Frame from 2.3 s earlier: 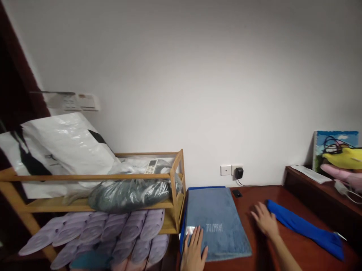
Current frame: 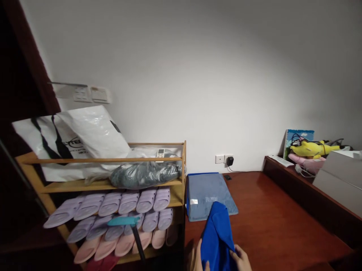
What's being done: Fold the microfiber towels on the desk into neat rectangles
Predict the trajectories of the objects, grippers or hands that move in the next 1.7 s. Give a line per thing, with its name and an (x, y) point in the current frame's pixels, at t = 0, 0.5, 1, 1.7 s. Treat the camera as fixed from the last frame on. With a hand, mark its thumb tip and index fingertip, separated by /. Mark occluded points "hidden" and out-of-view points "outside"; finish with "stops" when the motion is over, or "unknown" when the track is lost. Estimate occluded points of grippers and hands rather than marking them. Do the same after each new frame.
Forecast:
bright blue microfiber towel: (218, 245) (226, 239) (229, 241) (225, 244)
left hand: (205, 259)/(205, 237) (212, 253)/(216, 235) unknown
right hand: (229, 246)/(228, 246) (246, 244)/(245, 245) (239, 243)/(237, 228) (236, 251)/(235, 234)

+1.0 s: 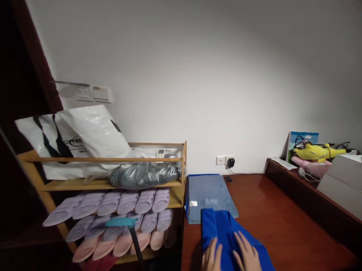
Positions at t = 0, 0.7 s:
right hand: (239, 250)/(237, 234) (236, 258)/(235, 239)

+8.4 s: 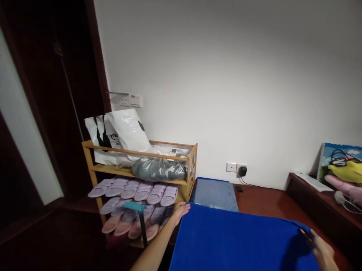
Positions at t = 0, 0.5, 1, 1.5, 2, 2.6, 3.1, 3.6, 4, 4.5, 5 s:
left hand: (188, 201)/(189, 201) (197, 220)/(196, 209) (199, 254)/(201, 235) (198, 255)/(199, 234) (196, 253)/(198, 234) (193, 270)/(194, 247) outside/(193, 250) (193, 266)/(196, 244) (204, 227)/(204, 213) (204, 227)/(204, 213) unknown

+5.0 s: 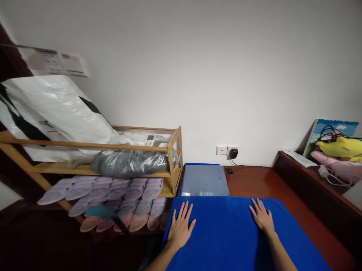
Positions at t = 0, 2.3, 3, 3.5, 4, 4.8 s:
bright blue microfiber towel: (238, 235) (234, 230) (235, 250) outside outside (213, 248)

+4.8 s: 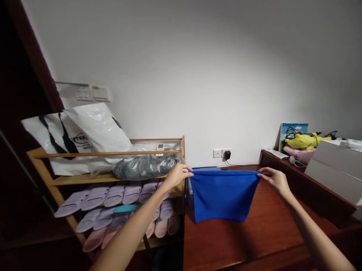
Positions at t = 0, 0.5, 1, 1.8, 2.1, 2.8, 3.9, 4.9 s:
bright blue microfiber towel: (223, 194) (219, 192) (222, 210) (215, 204) (212, 201) stops
left hand: (195, 175)/(193, 173) (190, 177)/(187, 177) (179, 208)/(176, 207) (193, 187)/(188, 188) (193, 184)/(190, 187) (193, 189)/(192, 186) (200, 195)/(198, 188) (198, 194)/(196, 187)
right hand: (257, 175)/(258, 173) (262, 176)/(265, 177) (276, 201)/(279, 200) (236, 184)/(237, 186) (232, 184)/(232, 186) (224, 188)/(225, 184) (221, 193)/(224, 187) (223, 209)/(224, 200)

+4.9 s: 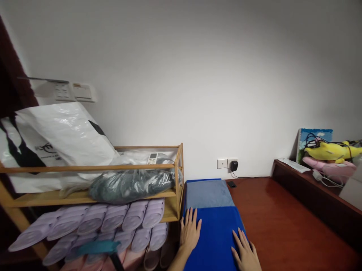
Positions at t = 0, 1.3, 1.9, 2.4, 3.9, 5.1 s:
left hand: (199, 220)/(197, 209) outside/(204, 268) outside outside/(194, 253) outside/(193, 254) (193, 264)/(193, 242)
right hand: (232, 246)/(233, 231) outside/(241, 264) outside/(233, 269) (240, 267)/(244, 245) unknown

